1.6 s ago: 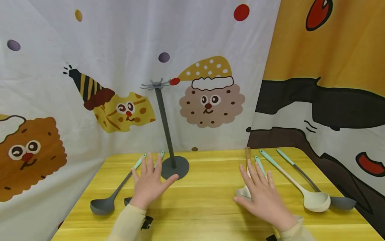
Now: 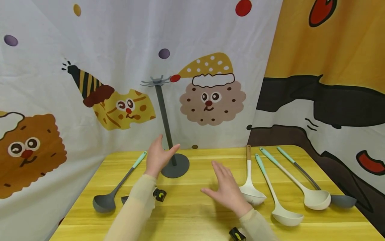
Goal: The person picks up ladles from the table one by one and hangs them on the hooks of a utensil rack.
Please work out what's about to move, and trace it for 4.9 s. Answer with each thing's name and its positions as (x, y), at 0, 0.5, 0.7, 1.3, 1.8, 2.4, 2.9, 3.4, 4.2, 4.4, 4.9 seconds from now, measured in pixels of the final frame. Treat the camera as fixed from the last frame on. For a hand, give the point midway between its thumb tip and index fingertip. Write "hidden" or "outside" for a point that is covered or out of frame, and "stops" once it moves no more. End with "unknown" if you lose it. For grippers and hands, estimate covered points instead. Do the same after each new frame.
dark grey utensil rack: (167, 129) (167, 129) (167, 129) (167, 128) (167, 128) (173, 132) (177, 133) (185, 134) (203, 135) (206, 137) (208, 140)
left hand: (171, 140) (169, 131) (168, 128) (169, 126) (171, 128) (175, 130) (181, 132) (190, 134) (207, 138) (209, 139) (212, 143)
right hand: (208, 176) (204, 176) (202, 177) (197, 173) (194, 170) (197, 166) (195, 165) (193, 163) (201, 165) (203, 166) (206, 170)

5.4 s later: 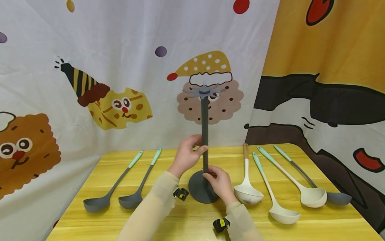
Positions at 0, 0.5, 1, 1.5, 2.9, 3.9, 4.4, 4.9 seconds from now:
grey ladle with mint handle: (145, 178) (145, 178) (145, 178) (145, 178) (145, 178) (145, 178) (149, 177) (154, 177)
left hand: (210, 145) (209, 145) (208, 144) (201, 142) (157, 156) (156, 170) (151, 178) (153, 177)

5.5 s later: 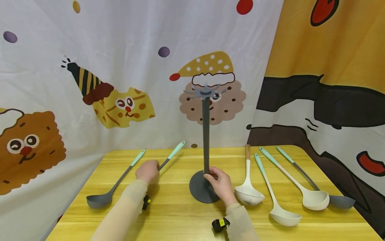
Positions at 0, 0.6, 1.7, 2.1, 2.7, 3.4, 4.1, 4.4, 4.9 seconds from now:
grey ladle with mint handle: (158, 171) (159, 165) (164, 150) (164, 144) (166, 137) (169, 134) (174, 134) (175, 134) (179, 134)
left hand: (157, 173) (160, 168) (165, 155) (166, 149) (169, 144) (173, 142) (177, 143) (179, 143) (182, 144)

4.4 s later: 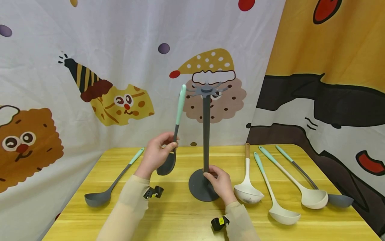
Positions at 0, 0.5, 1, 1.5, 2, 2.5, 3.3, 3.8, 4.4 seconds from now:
grey ladle with mint handle: (176, 133) (179, 133) (180, 133) (184, 133) (187, 133) (191, 133) stops
left hand: (179, 142) (181, 142) (184, 143) (187, 144) (186, 142) (167, 144) (149, 155) (142, 157) (134, 161)

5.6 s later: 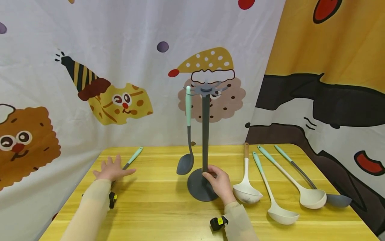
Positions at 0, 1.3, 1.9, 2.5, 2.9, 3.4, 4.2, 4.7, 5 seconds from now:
grey ladle with mint handle: (122, 171) (119, 175) (122, 170) (126, 163) (129, 160) (133, 153) (139, 145) (144, 143) (149, 141)
left hand: (127, 164) (116, 177) (118, 175) (126, 167) (129, 163) (133, 158) (140, 151) (147, 151) (152, 151)

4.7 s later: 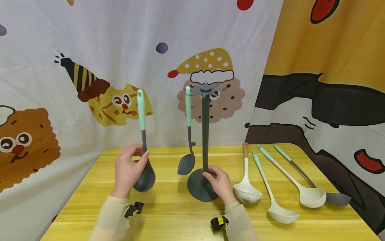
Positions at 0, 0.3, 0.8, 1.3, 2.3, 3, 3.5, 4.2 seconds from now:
grey ladle with mint handle: (144, 143) (149, 141) (156, 141) (169, 144) (182, 147) (187, 149) (188, 149) (190, 148)
left hand: (147, 151) (152, 151) (160, 153) (173, 157) (184, 161) (190, 162) (192, 163) (194, 162)
right hand: (204, 172) (204, 172) (204, 172) (204, 172) (204, 172) (204, 172) (205, 169) (208, 162)

